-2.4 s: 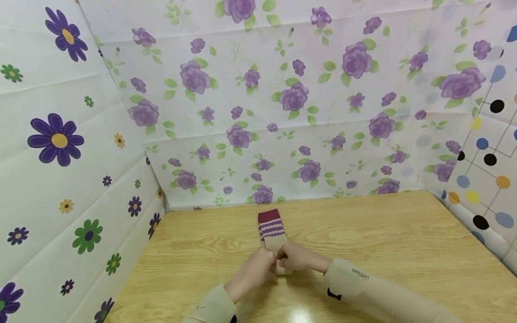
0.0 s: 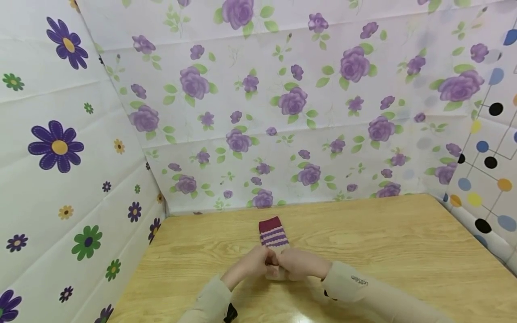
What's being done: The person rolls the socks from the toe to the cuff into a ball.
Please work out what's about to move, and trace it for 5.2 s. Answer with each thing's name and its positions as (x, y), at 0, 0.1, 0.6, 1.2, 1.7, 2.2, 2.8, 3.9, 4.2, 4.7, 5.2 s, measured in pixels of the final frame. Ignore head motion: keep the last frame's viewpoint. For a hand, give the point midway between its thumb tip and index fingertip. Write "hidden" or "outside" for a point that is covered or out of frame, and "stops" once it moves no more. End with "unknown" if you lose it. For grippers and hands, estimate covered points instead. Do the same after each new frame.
maroon, purple and beige striped socks: (275, 245) (274, 245) (277, 246) (278, 246) (278, 245) (277, 243) (277, 244) (285, 259) (285, 258) stops
left hand: (275, 266) (274, 267) (274, 269) (277, 266) (276, 263) (277, 262) (276, 265) (280, 275) (281, 271) (280, 274) (282, 263)
right hand: (280, 268) (281, 268) (286, 263) (281, 263) (284, 261) (284, 267) (282, 265) (290, 270) (287, 268) stops

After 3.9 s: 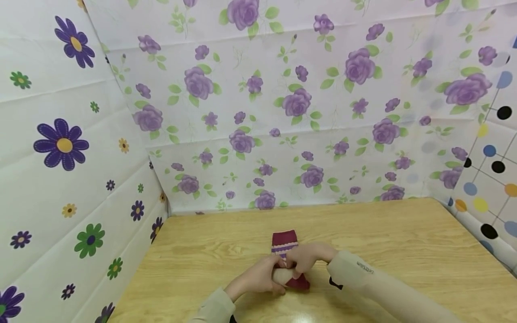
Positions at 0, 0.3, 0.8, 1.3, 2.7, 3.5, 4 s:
left hand: (282, 277) (282, 273) (282, 276) (284, 265) (280, 261) (279, 269) (277, 264)
right hand: (292, 272) (289, 270) (291, 269) (289, 268) (290, 262) (286, 258) (284, 259)

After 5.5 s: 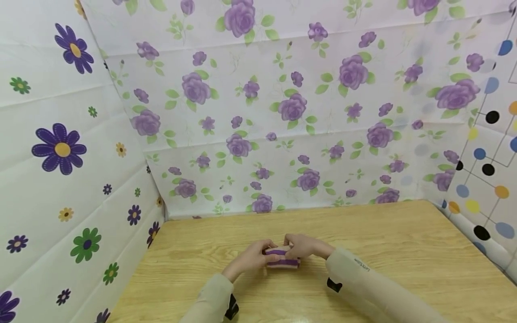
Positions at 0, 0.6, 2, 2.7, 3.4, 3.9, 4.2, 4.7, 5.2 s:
maroon, purple and beige striped socks: (282, 257) (280, 255) (283, 255) (282, 253) (286, 234) stops
left hand: (276, 251) (274, 248) (276, 252) (276, 252) (278, 230) (278, 228) (276, 226) (277, 227) (282, 227)
right hand: (282, 250) (281, 246) (283, 256) (282, 256) (280, 238) (280, 230) (282, 228) stops

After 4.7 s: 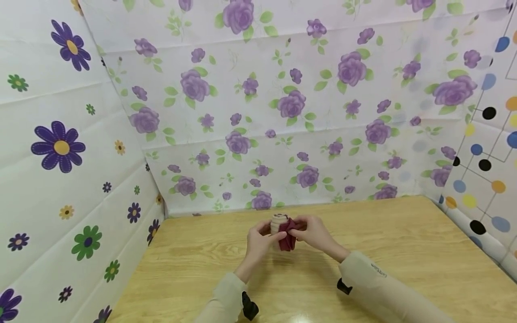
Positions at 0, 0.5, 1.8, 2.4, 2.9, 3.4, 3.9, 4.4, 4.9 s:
maroon, purple and beige striped socks: (283, 232) (283, 231) (292, 241) (300, 248) (284, 237) (279, 229) (276, 216) (282, 209) (287, 212)
left hand: (277, 224) (282, 224) (289, 240) (297, 244) (278, 228) (274, 222) (267, 208) (273, 203) (274, 212)
right hand: (285, 225) (285, 224) (284, 221) (292, 234) (289, 218) (289, 219) (279, 235) (286, 214) (290, 212)

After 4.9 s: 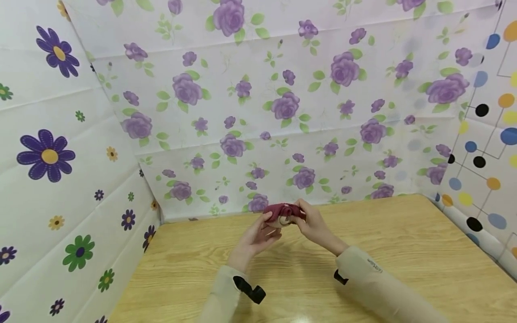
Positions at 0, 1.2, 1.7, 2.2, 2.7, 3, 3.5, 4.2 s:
maroon, purple and beige striped socks: (284, 214) (273, 214) (269, 211) (274, 216) (279, 225) (289, 233) (295, 233) (302, 235)
left hand: (270, 214) (268, 208) (265, 205) (269, 215) (273, 225) (280, 228) (286, 227) (295, 231)
right hand: (287, 214) (284, 215) (280, 216) (285, 222) (289, 220) (288, 224) (291, 230) (298, 235)

